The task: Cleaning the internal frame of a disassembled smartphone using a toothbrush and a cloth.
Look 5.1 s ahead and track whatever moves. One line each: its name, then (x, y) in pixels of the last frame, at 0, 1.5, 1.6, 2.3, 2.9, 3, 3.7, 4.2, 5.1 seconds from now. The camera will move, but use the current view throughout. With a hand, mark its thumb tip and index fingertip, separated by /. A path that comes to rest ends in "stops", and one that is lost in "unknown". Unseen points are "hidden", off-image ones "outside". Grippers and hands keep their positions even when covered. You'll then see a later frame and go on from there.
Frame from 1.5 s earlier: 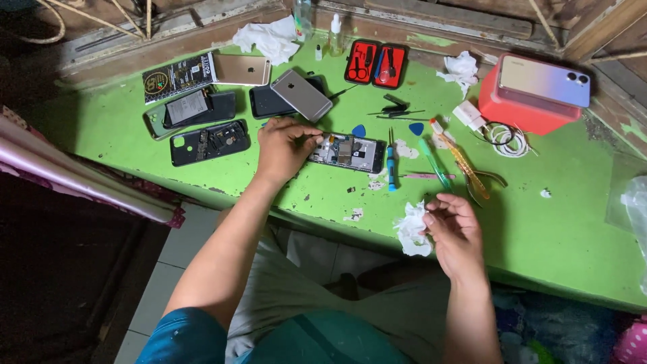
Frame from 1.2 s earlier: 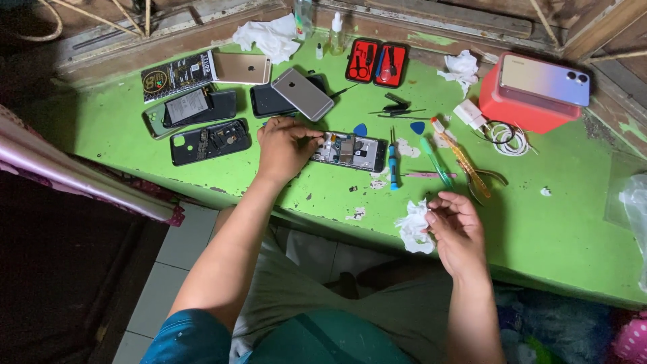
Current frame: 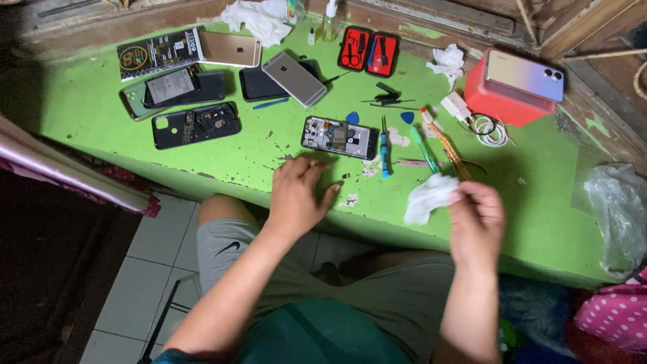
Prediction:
crumpled white tissue: (430, 197) (493, 151) stops
green toothbrush: (426, 152) (426, 152) (426, 152) (426, 152) (430, 158) (426, 151) (382, 171) (348, 192) (338, 187)
tiny dark phone component: (346, 176) (346, 176) (347, 179) (340, 187) (338, 190) (338, 189) (333, 183) (332, 182) (323, 176)
left hand: (334, 191)/(327, 171) (341, 178)/(343, 163) (341, 184)/(348, 168) (340, 187)/(344, 179) (338, 191)/(339, 186) (338, 190)/(339, 185) (333, 185)/(333, 180) (332, 186)/(332, 179) (322, 184)/(318, 175)
right hand: (452, 196)/(464, 185) (354, 177)/(353, 175) (355, 183)/(352, 178) (351, 191)/(346, 186) (428, 175)/(440, 167) (439, 169)/(445, 165) (387, 192)/(383, 187) (354, 213)/(353, 197) (346, 209)/(346, 193)

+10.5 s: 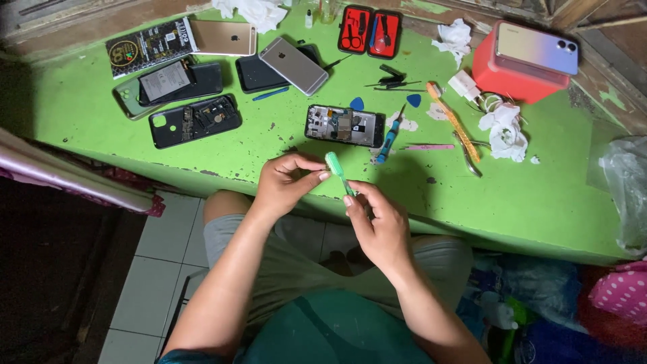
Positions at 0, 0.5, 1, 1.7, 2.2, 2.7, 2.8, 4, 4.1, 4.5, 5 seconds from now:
crumpled white tissue: (504, 132) (504, 132) (504, 132) (504, 132) (504, 132) (504, 132) (504, 132) (499, 120) (510, 119) (370, 183) (358, 179)
green toothbrush: (344, 181) (348, 185) (434, 162) (438, 154) stops
tiny dark phone component: (329, 169) (328, 167) (328, 168) (374, 173) (374, 173) (370, 180) (369, 179) (347, 165) (347, 165) (347, 163) (349, 169)
left hand: (328, 177)/(323, 170) (326, 177)/(322, 168) (328, 177)/(323, 169) (369, 172)/(369, 167) (370, 172)/(373, 176) (367, 189)/(368, 173) (367, 190)/(368, 175) (343, 171)/(346, 160) (343, 170)/(345, 159) (343, 167)/(345, 158) (348, 173)/(350, 166)
right hand: (349, 199)/(347, 183) (353, 207)/(352, 191) (432, 170)/(433, 154) (382, 177)/(384, 168) (386, 174)/(383, 170) (379, 181)/(376, 174) (380, 182)/(377, 175) (494, 129)/(500, 126) (516, 125)/(523, 130) (374, 181)/(385, 172) (363, 173)/(366, 163)

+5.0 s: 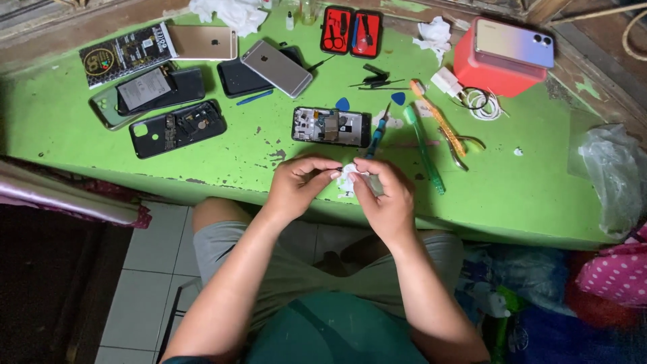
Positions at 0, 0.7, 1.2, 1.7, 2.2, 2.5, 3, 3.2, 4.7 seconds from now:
right hand: (354, 173)/(356, 162) (354, 173)/(353, 164) (354, 172)/(343, 168) (356, 171)/(348, 166) (352, 173)/(340, 168) stops

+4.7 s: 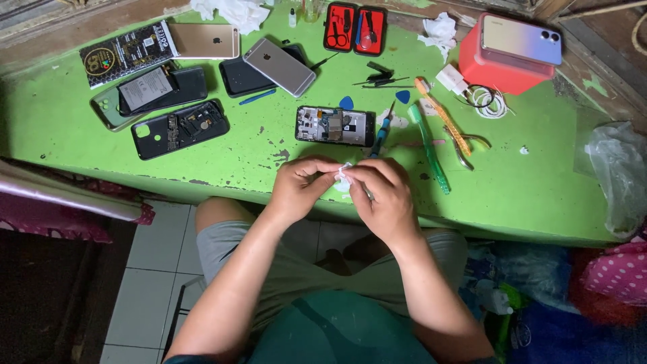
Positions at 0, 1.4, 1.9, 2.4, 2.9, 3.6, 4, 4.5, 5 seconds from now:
crumpled white tissue: (343, 179) (346, 177) (346, 193) (345, 188) (349, 187) (345, 190) stops
right hand: (355, 174)/(345, 171) (359, 173)/(346, 170) (350, 171)/(349, 160) (363, 166)/(360, 156) (353, 166)/(361, 157) (349, 170)/(358, 155) stops

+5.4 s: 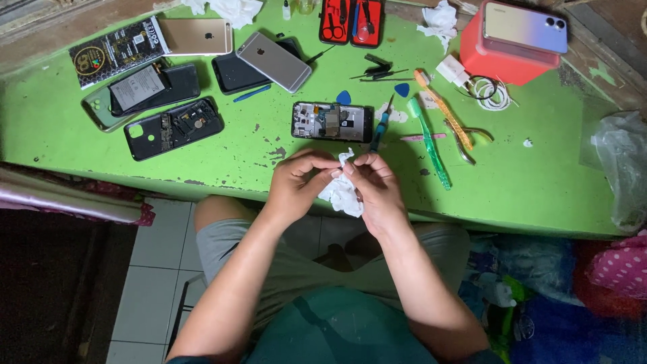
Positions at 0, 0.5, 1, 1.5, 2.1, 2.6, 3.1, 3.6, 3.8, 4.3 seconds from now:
crumpled white tissue: (343, 188) (344, 189) (346, 187) (379, 181) (465, 152) stops
tiny dark phone component: (340, 168) (342, 167) (342, 166) (339, 163) (344, 153) (337, 154) (334, 152) (355, 128) (352, 127) hidden
left hand: (338, 169)/(340, 163) (340, 169)/(341, 164) (341, 169)/(343, 161) (337, 168)/(337, 159) (342, 159)/(341, 147) (336, 159)/(333, 146) (333, 161)/(329, 140) (316, 205)/(319, 187) (316, 206)/(317, 187) (311, 204)/(315, 187)
right hand: (343, 165)/(354, 163) (347, 165)/(355, 162) (348, 162)/(357, 159) (398, 162)/(407, 157) (389, 172)/(388, 163) (344, 159)/(342, 150) (341, 157)/(339, 148) (362, 127)/(357, 122) (363, 131)/(358, 126) (328, 122)/(346, 112)

